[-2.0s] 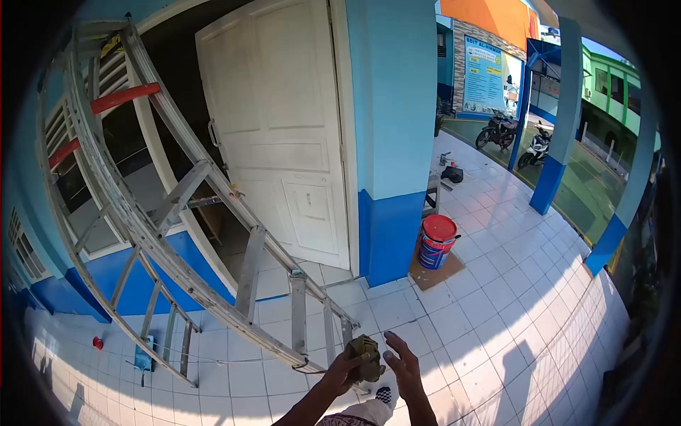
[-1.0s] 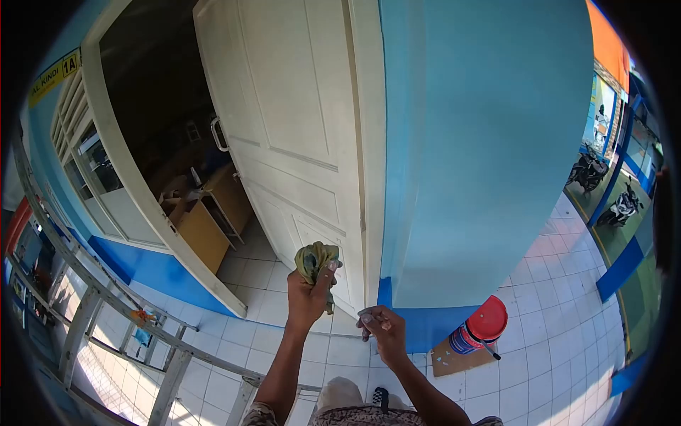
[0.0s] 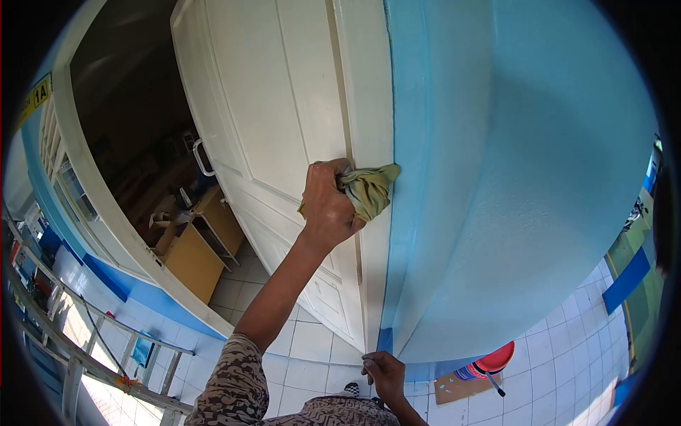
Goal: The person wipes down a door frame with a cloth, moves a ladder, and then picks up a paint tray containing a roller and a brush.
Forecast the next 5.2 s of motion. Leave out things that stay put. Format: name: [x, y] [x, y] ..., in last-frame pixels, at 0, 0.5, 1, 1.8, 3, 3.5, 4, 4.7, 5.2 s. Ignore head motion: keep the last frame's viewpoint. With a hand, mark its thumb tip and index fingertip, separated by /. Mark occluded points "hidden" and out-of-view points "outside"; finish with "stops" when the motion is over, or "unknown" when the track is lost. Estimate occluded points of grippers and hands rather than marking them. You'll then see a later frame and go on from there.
olive green cloth: [367, 191] [359, 193] [357, 144] [368, 147] [370, 212] [371, 203] [374, 225] [372, 239] [373, 232]
left hand: [368, 202]/[367, 188] [359, 198]/[349, 191] [356, 165]/[350, 157] [362, 162]/[361, 154] [373, 213]/[373, 201] [372, 206]/[372, 194] [378, 224]/[378, 214] [376, 241]/[375, 228] [383, 233]/[378, 224]
right hand: [366, 361]/[364, 358] [370, 367]/[369, 364] [373, 368]/[372, 365] [370, 364]/[369, 360] [386, 361]/[384, 359] [377, 370]/[376, 367] [378, 369]/[377, 365] [384, 368]/[383, 366] [388, 369]/[386, 367]

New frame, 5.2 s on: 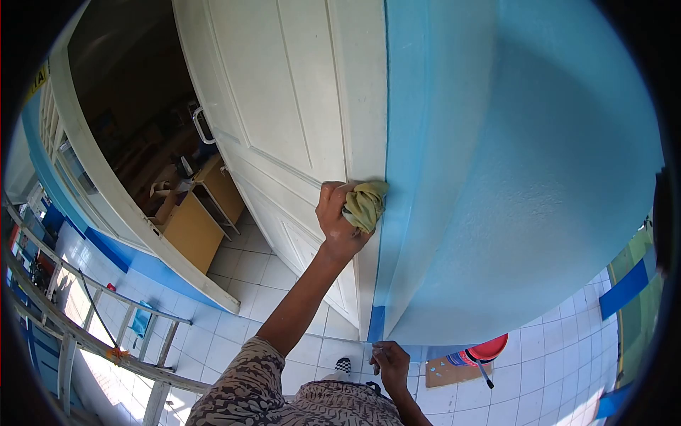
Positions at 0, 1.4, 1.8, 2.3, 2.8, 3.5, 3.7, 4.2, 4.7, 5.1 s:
olive green cloth: [365, 206] [362, 236] [366, 235] [365, 223] [348, 260] [310, 324] [306, 293] [316, 249] [337, 196] [336, 205]
left hand: [376, 207]/[370, 197] [370, 238]/[366, 225] [372, 238]/[369, 226] [373, 225]/[369, 216] [357, 265]/[354, 262] [293, 306]/[323, 304] [279, 270]/[305, 271] [315, 273]/[323, 250] [342, 210]/[332, 211] [341, 214]/[332, 216]
right hand: [375, 351]/[374, 349] [384, 353]/[383, 350] [376, 356]/[375, 352] [383, 356]/[382, 353] [379, 360]/[378, 357] [338, 350]/[337, 343] [362, 332]/[363, 322] [354, 261]/[365, 260] [377, 210]/[383, 206] [360, 229]/[375, 208]

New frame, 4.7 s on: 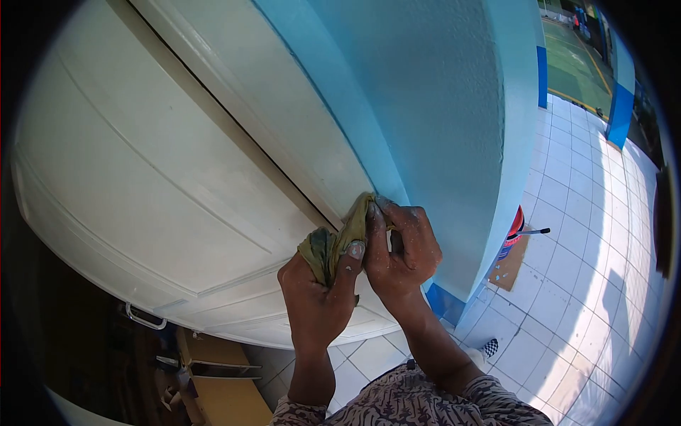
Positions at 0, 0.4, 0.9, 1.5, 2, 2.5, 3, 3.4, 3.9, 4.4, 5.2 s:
olive green cloth: [335, 243] [340, 252] [335, 243] [370, 276] [364, 270] [365, 277] [368, 275] [371, 281] [380, 290] [390, 295] [409, 305]
left hand: [354, 248]/[346, 261] [358, 252]/[351, 263] [354, 245]/[347, 251] [385, 285]/[381, 288] [379, 272]/[374, 280] [376, 279]/[374, 289] [380, 277]/[376, 284] [382, 279]/[378, 287] [389, 287]/[383, 298] [395, 297]/[392, 301] [416, 308]/[407, 312]
right hand: [379, 214]/[383, 204] [376, 248]/[373, 216] [365, 258]/[369, 203] [380, 285]/[396, 253] [371, 279]/[390, 237] [372, 286]/[389, 249] [377, 283]/[395, 248] [384, 286]/[398, 258] [386, 295]/[403, 271] [394, 299]/[407, 278] [406, 313]/[413, 303]

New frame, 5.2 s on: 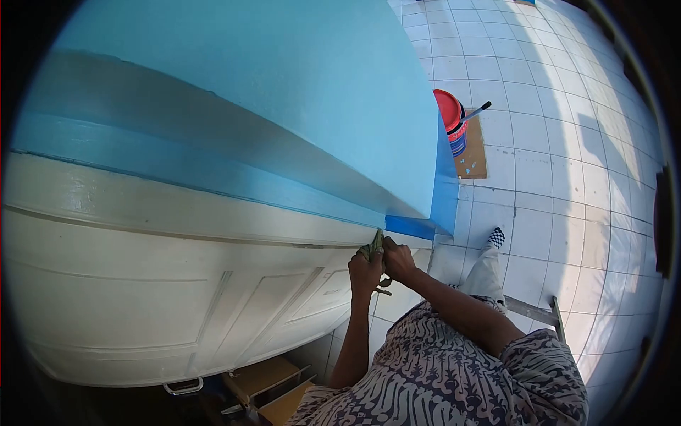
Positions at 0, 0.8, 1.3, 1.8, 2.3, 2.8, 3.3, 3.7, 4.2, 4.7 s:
olive green cloth: [375, 249] [389, 245] [384, 247] [382, 246] [385, 244] [385, 249] [384, 242] [386, 248] [383, 253] [384, 253]
left hand: [380, 250]/[374, 257] [393, 248]/[393, 249] [389, 251]/[391, 249] [389, 251]/[391, 249] [390, 248]/[392, 245] [391, 254]/[390, 249] [390, 250]/[391, 243] [394, 254]/[394, 247] [389, 259]/[390, 255] [392, 255]/[394, 253]
right hand: [378, 258]/[379, 245] [400, 237]/[396, 222] [392, 242]/[390, 224] [392, 239]/[387, 225] [395, 235]/[390, 219] [395, 240]/[391, 224] [396, 233]/[393, 219] [397, 238]/[392, 225] stops

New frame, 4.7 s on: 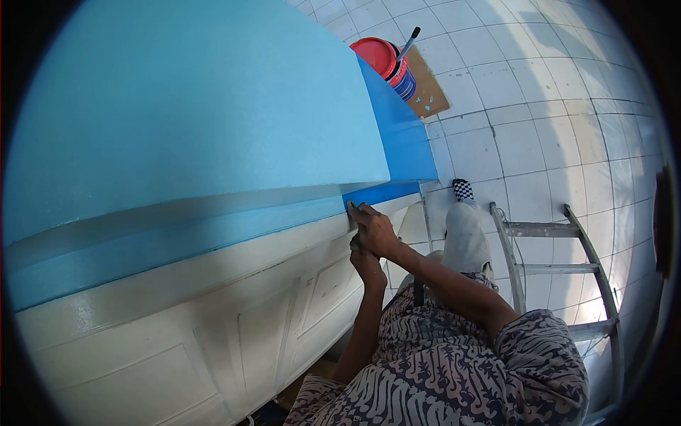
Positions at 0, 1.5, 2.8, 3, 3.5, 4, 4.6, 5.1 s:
olive green cloth: [355, 240] [385, 231] [355, 200] [360, 199] [351, 206] [350, 203] [351, 201] [368, 206]
left hand: [366, 237]/[368, 234] [360, 237]/[371, 233] [363, 228]/[373, 220] [365, 229]/[376, 220] [356, 232]/[367, 219] [352, 232]/[367, 221] [353, 229]/[367, 216] [363, 230]/[377, 219]
right hand: [360, 222]/[350, 207] [416, 200]/[421, 197] [360, 217]/[354, 199] [363, 215]/[357, 197] [357, 219]/[349, 205] [358, 214]/[349, 202] [360, 213]/[350, 203] [371, 212]/[363, 206]

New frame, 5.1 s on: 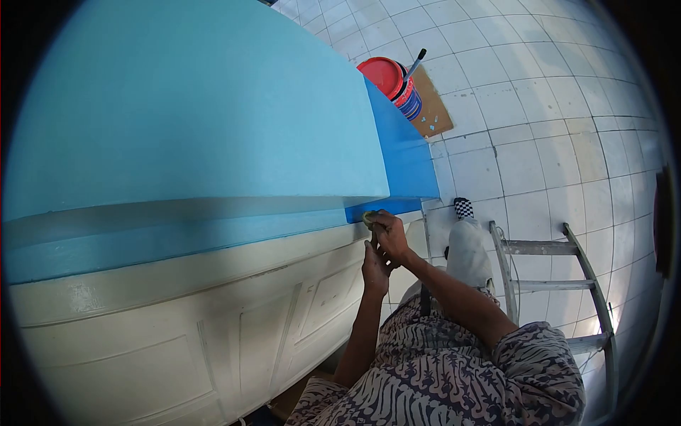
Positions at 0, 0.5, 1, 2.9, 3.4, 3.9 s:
olive green cloth: [370, 220] [358, 226] [415, 253] hidden [401, 340] hidden
left hand: [365, 243]/[379, 233] [358, 256]/[372, 249] [397, 268]/[398, 271] unknown
right hand: [373, 226]/[365, 220] [365, 238]/[360, 228] [421, 245]/[419, 243] unknown

